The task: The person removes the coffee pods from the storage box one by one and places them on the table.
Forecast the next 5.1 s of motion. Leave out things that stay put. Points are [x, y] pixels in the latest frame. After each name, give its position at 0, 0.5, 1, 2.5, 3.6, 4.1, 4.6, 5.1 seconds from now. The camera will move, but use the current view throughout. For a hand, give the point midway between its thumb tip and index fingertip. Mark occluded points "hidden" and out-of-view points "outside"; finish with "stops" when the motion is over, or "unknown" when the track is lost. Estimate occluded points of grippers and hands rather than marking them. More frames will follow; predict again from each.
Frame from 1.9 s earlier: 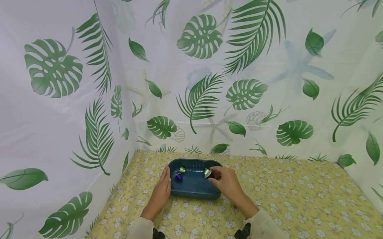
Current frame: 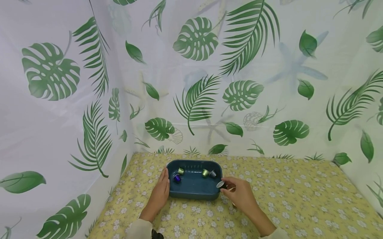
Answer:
black coffee pod with silver lid: [221, 185] [228, 188] [234, 189] [249, 199] [251, 203] stops
right hand: [224, 179] [229, 181] [235, 183] [250, 192] [251, 198] stops

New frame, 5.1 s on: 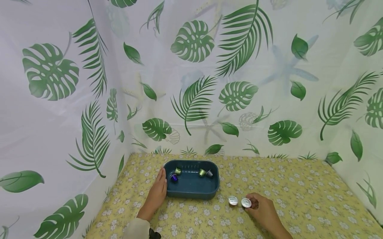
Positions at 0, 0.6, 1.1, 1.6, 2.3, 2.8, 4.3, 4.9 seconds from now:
right hand: [247, 197] [247, 198] [248, 198] [249, 196] [245, 191] [242, 189] [230, 184] [223, 182]

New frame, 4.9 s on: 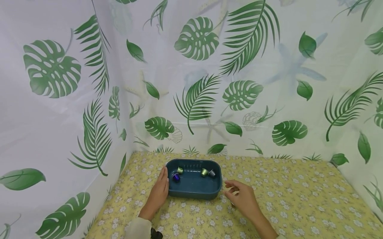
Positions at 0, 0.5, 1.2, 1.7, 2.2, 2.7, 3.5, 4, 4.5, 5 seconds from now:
right hand: [226, 181] [219, 180] [213, 178] [209, 176] [205, 175] [201, 175] [193, 172] [190, 173] [188, 172] [185, 173]

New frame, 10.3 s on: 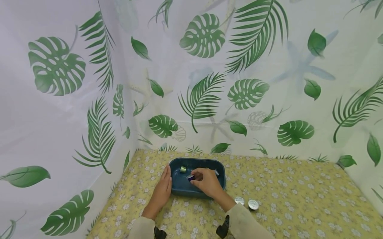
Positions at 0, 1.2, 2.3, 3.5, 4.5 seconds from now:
purple coffee pod with silver lid: [191, 178] [198, 180] [207, 184] [220, 194] [234, 202]
right hand: [197, 173] [204, 175] [211, 179] [224, 188] [235, 195]

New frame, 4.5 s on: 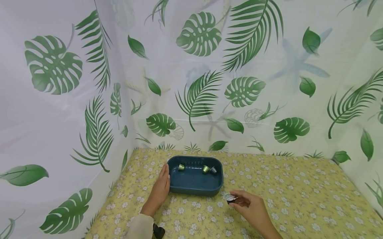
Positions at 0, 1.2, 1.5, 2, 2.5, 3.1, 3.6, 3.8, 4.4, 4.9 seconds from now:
purple coffee pod with silver lid: [231, 199] [237, 208] [237, 210] [235, 213] [237, 214] stops
right hand: [232, 191] [238, 202] [238, 204] [239, 208] [240, 211] [241, 211] [244, 211] [247, 210] [245, 194] [230, 183]

